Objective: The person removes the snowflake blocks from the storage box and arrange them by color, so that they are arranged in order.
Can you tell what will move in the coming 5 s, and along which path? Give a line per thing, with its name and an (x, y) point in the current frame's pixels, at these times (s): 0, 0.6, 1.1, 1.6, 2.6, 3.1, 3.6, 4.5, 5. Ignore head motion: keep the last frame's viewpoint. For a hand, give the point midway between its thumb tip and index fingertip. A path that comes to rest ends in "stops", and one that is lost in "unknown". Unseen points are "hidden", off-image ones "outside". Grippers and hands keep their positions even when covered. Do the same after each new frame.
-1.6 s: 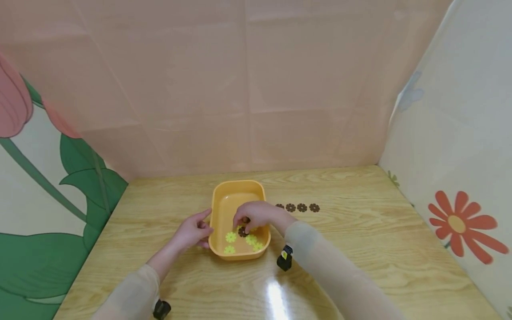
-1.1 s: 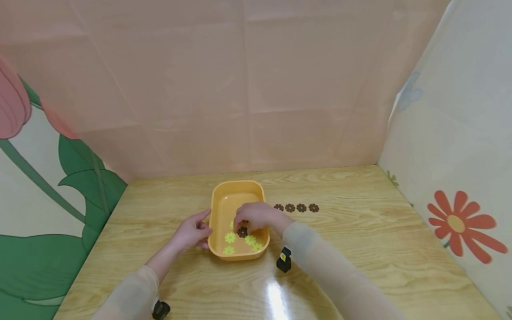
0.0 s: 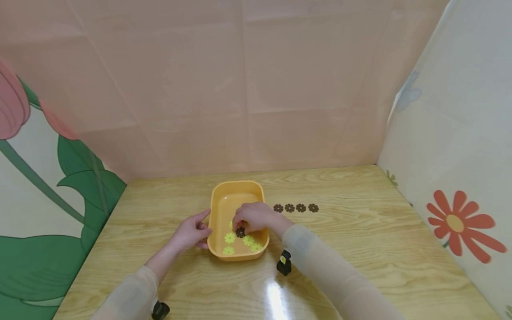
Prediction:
brown snowflake block: (241, 232) (240, 232) (239, 232) (234, 217) (320, 208) (325, 208) stops
right hand: (250, 233) (250, 232) (248, 233) (244, 219) (329, 209) (336, 208) (336, 209) (328, 201) (289, 205)

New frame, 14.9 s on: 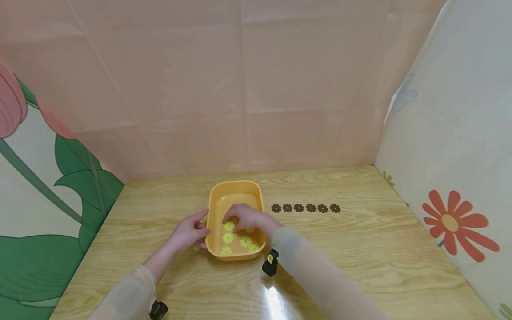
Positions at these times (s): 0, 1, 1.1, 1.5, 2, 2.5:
yellow snowflake block: (229, 227) (230, 227) (230, 226) (230, 226) (228, 226) (240, 208)

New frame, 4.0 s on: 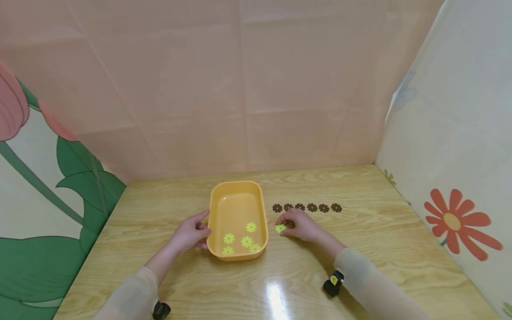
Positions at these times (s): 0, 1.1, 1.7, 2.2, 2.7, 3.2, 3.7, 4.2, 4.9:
yellow snowflake block: (229, 238) (229, 238) (229, 238) (229, 238) (229, 238) (229, 239) (230, 238) (227, 236) (262, 213)

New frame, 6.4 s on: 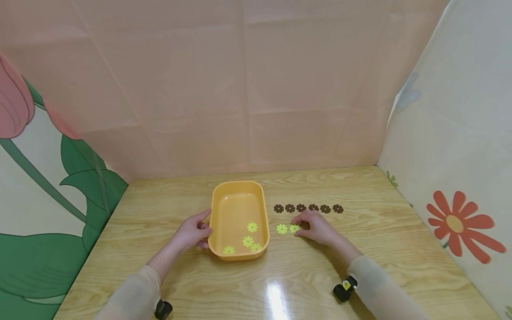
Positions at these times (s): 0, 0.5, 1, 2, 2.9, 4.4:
yellow snowflake block: (229, 250) (229, 250) (229, 250) (229, 250) (229, 249) (269, 214)
right hand: (302, 230) (302, 226) (281, 215) (237, 248) (239, 250) (279, 215)

